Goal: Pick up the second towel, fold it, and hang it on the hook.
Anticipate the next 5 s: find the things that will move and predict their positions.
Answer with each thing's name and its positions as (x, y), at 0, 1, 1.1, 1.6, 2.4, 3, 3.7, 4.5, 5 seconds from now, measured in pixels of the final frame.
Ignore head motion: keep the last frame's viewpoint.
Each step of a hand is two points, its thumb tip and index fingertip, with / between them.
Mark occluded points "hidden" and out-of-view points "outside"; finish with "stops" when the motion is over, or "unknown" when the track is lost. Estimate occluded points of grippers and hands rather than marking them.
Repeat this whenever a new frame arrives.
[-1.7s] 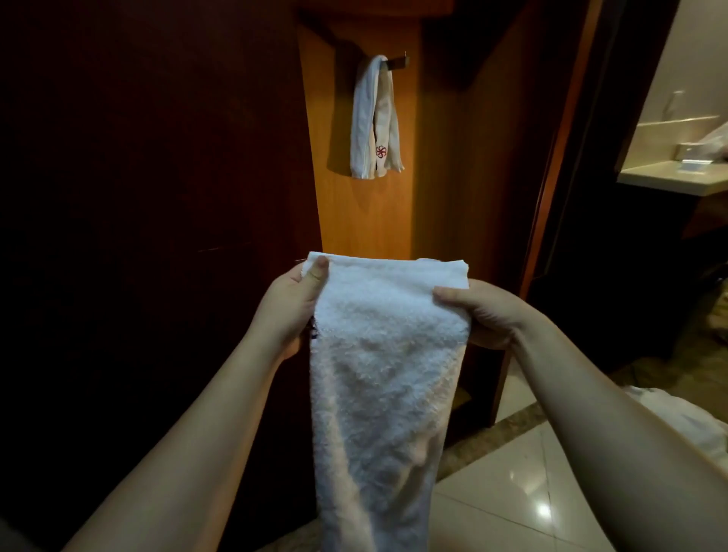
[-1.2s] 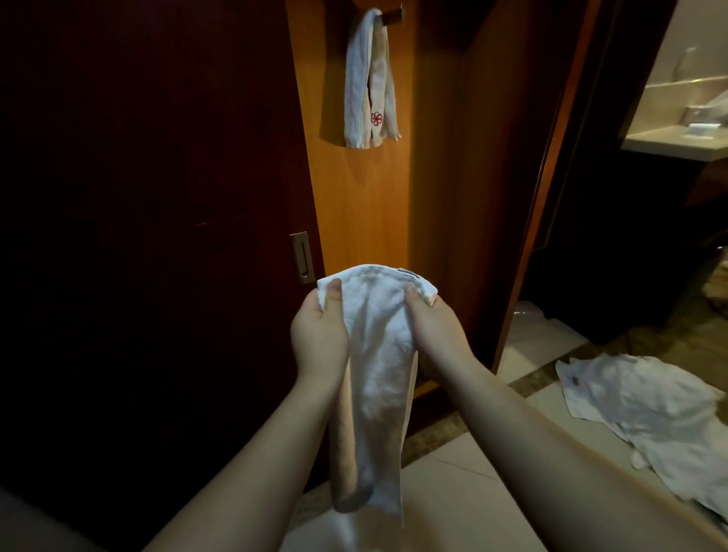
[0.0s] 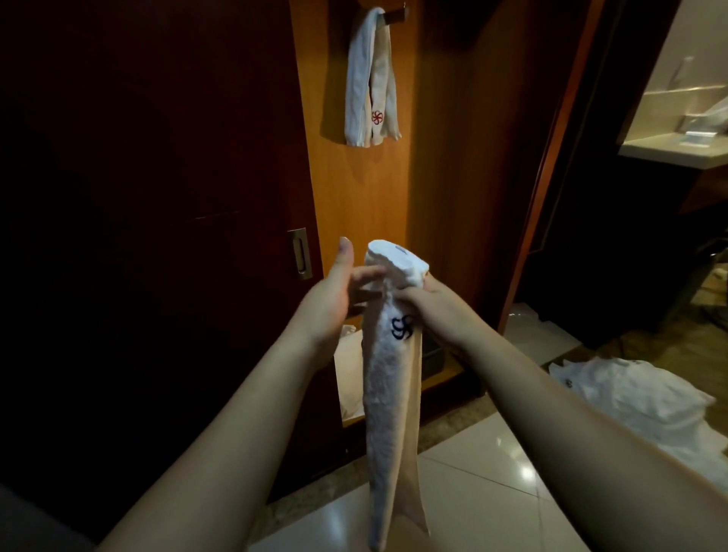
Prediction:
white towel with purple flower: (392, 393) (371, 341) (369, 340) (378, 306) (399, 310) (399, 333) (376, 192) (428, 226) (449, 234)
left hand: (348, 240)/(392, 271) (353, 218)/(359, 229) (351, 213)/(356, 225) (356, 182)/(366, 194) (369, 167)/(365, 177) (374, 195)/(373, 217) (355, 260)/(364, 258) (352, 375)/(362, 351) (349, 392)/(355, 376)
right hand: (390, 295)/(379, 283) (402, 279)/(370, 295) (401, 277)/(372, 293) (392, 266)/(375, 271) (399, 296)/(387, 298) (417, 307)/(386, 317) (383, 173)/(374, 182) (463, 173)/(455, 192) (479, 196)/(484, 204)

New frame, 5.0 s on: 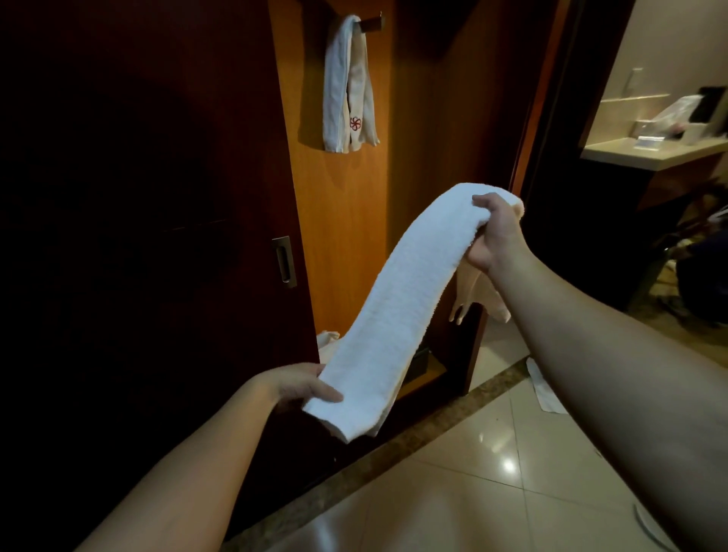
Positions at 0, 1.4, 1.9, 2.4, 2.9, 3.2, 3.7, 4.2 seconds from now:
white towel with purple flower: (438, 239) (408, 164) (390, 135) (415, 68) (418, 24) (404, 5) outside (359, 23)
left hand: (345, 402)/(349, 385) (368, 207)/(384, 218) (331, 146)/(340, 148) (351, 72)/(343, 94) (379, 3)/(373, 25) outside/(354, 2) outside (348, 48)/(348, 55)
right hand: (467, 201)/(470, 209) (436, 113)/(429, 133) (476, 99)/(464, 134) (486, 54)/(477, 77) (475, 10)/(457, 29) outside/(443, 9) outside (398, 52)/(388, 60)

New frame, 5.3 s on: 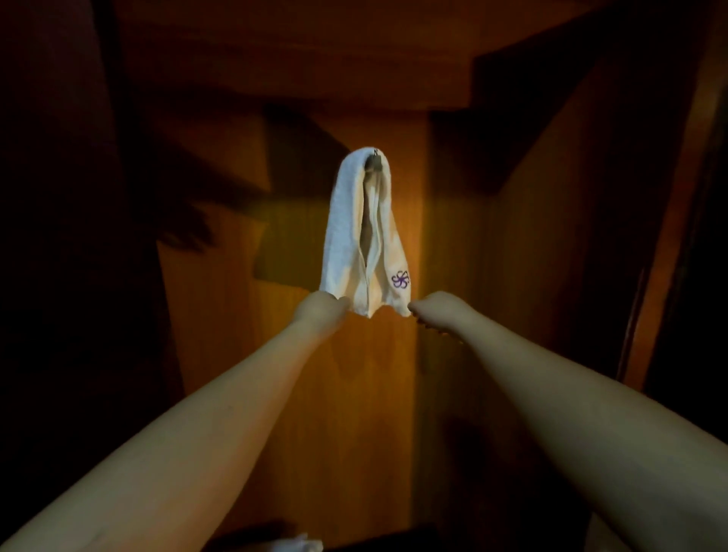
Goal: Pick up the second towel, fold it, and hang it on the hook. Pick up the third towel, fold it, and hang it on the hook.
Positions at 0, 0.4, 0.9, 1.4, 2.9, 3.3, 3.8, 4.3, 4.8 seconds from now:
left hand: (342, 301)/(338, 315) (408, 450)/(400, 429) outside outside outside outside outside outside outside
right hand: (407, 304)/(417, 318) (446, 452)/(457, 421) outside outside outside outside outside outside outside

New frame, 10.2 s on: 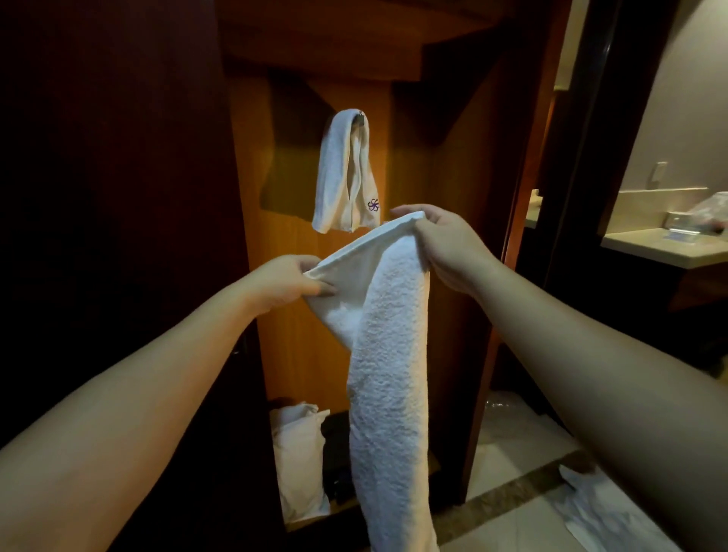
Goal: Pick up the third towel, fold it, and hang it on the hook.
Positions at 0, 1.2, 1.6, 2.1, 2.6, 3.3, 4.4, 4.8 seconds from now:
white towel with red flower: (389, 381) (375, 367) (348, 385) (362, 402) (364, 418) (374, 426) (365, 332) (357, 317)
left hand: (336, 294)/(335, 284) (344, 219)/(345, 220) (342, 251)/(342, 255) (354, 297)/(358, 293) (365, 288)/(385, 298) (374, 277)/(377, 287) (377, 215)/(382, 221) (331, 186)/(338, 191)
right hand: (404, 223)/(388, 215) (417, 231)/(413, 232) (405, 274)/(398, 279) (382, 301)/(364, 318) (368, 309)/(358, 313) (381, 310)/(373, 314) (361, 342)/(370, 339) (371, 341)/(371, 351)

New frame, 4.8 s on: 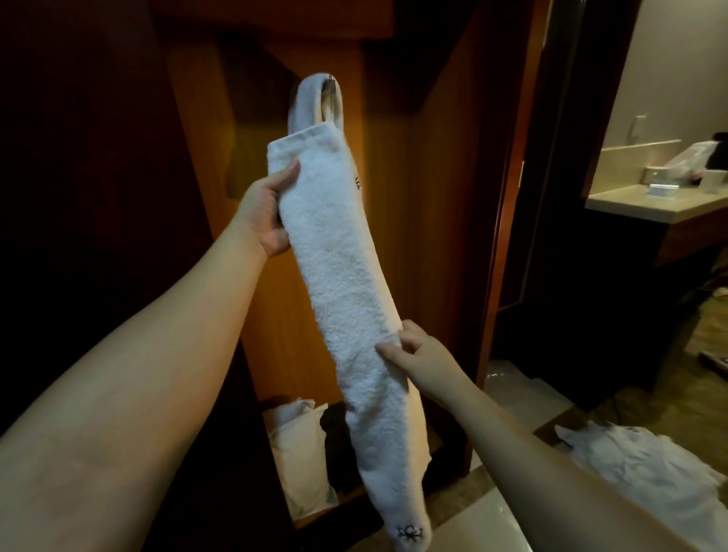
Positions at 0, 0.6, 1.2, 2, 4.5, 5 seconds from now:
white towel with red flower: (355, 319) (351, 330) (354, 328) (365, 320) (428, 395) (433, 385)
left hand: (309, 165)/(317, 171) (281, 174)/(297, 186) (324, 171)/(341, 173) (369, 170)/(371, 183) (280, 404)/(272, 390) (264, 399)/(275, 388)
right hand: (374, 344)/(374, 354) (395, 398)/(396, 403) (377, 429)/(374, 411) (348, 272)/(350, 280) (507, 395)/(520, 360) (528, 389)/(539, 382)

